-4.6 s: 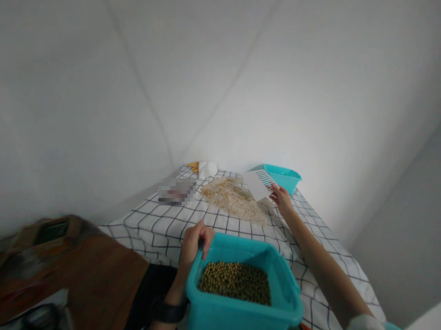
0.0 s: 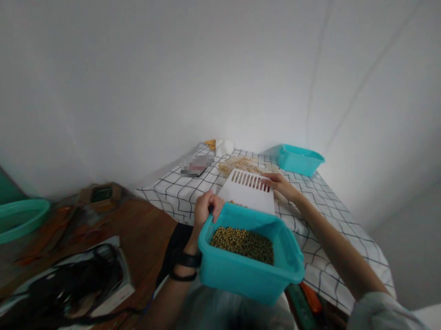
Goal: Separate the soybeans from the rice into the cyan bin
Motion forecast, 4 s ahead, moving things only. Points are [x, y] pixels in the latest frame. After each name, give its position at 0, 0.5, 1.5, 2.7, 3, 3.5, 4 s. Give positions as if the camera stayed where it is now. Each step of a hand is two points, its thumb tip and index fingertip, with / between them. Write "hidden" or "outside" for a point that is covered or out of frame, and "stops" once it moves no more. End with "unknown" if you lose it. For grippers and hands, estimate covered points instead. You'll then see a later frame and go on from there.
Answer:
cyan bin with soybeans: [248, 251] [248, 250] [246, 244] [244, 212] [243, 213] [231, 218] [231, 226]
white slotted scraper: [247, 192] [252, 187] [270, 177] [264, 190] [262, 196] [256, 199] [263, 184]
left hand: [215, 187]/[212, 217] [215, 187]/[212, 217] [214, 189]/[212, 220] [208, 194]/[210, 221] [206, 195]/[210, 222] [194, 194]/[196, 219] [191, 197]/[191, 226]
right hand: [261, 182]/[261, 184] [266, 177]/[261, 177] [281, 166]/[277, 167] [276, 175]/[273, 179] [272, 181]/[269, 184] [266, 184]/[261, 189] [273, 173]/[272, 173]

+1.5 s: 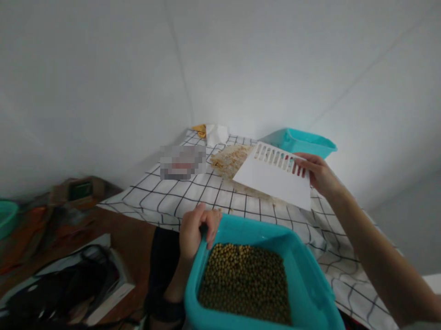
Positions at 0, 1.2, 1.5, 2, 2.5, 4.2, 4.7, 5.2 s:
cyan bin with soybeans: [256, 282] [250, 230] [249, 232] [232, 241] [233, 251] hidden [253, 285] [252, 282]
white slotted scraper: [277, 174] [271, 192] [267, 198] [260, 204] [267, 183] [295, 161] [295, 173] [299, 183]
left hand: [206, 201]/[207, 245] [199, 207]/[204, 250] [196, 210]/[204, 252] [180, 209]/[184, 250] [175, 213]/[178, 262] unknown
right hand: [292, 161]/[285, 161] [285, 173]/[281, 177] [279, 179]/[275, 181] [272, 184]/[265, 189] [280, 169]/[278, 169] [316, 159]/[311, 159] [322, 173]/[314, 173] [323, 184]/[318, 183]

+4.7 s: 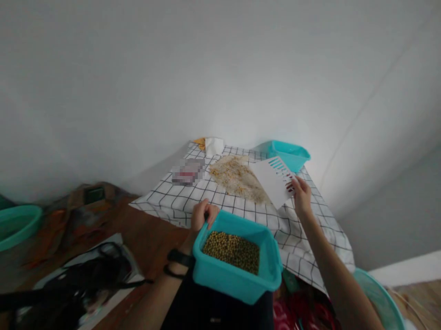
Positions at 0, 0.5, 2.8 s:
cyan bin with soybeans: [236, 256] [235, 255] [223, 262]
white slotted scraper: [274, 180] [279, 187] [278, 199]
left hand: [209, 197]/[206, 225] [209, 198]/[210, 220] [198, 237]/[198, 226]
right hand: [292, 180]/[289, 179] [297, 188]/[294, 187] [293, 196]/[293, 195]

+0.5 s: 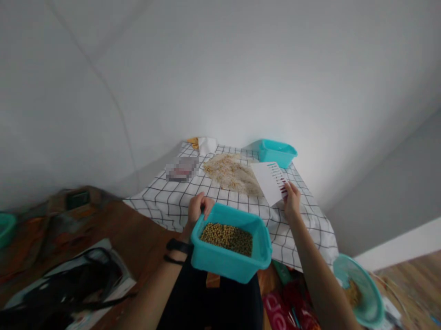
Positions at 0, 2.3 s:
cyan bin with soybeans: [230, 241] [219, 250]
white slotted scraper: [269, 182] [269, 191]
left hand: [205, 191]/[206, 212] [194, 229]/[193, 220]

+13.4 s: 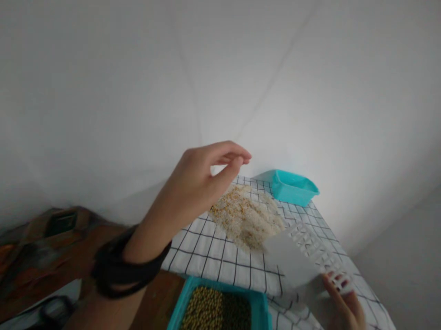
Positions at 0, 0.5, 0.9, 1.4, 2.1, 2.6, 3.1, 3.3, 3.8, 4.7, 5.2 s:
white slotted scraper: [307, 266] [279, 192] [271, 197] [269, 196] [270, 198] [269, 198] [270, 194] [271, 193] [269, 194] stops
left hand: [241, 159]/[250, 166] [226, 169]/[228, 173] [232, 203]/[234, 201] [232, 206]/[231, 212] [240, 213]/[240, 218] [244, 213]/[245, 219] [243, 227]/[244, 232] [244, 228]/[243, 235] [248, 236]/[247, 237] [246, 239]/[245, 245] [243, 259]/[243, 256]
right hand: [323, 275]/[331, 280] [290, 191]/[293, 193] [279, 197]/[283, 198] [278, 197]/[281, 197] [278, 200]/[282, 199] [278, 199]/[282, 199] [279, 198]/[283, 197] [281, 197]/[284, 197] [279, 198]/[282, 196] stops

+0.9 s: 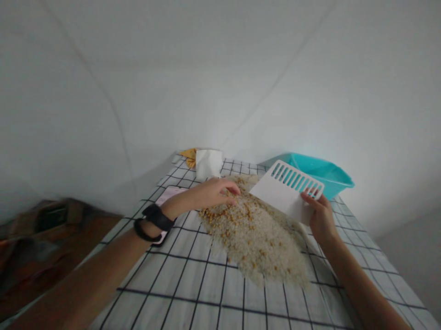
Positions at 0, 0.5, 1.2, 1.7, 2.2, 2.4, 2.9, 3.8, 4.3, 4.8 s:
left hand: [236, 203]/[239, 198] [235, 205]/[235, 212] [247, 217]/[247, 222] [253, 218]/[255, 226] [253, 238]/[254, 247] [253, 240]/[252, 250] [262, 265]/[262, 269] [258, 259]/[257, 269] [255, 297]/[255, 297] [249, 320]/[250, 313]

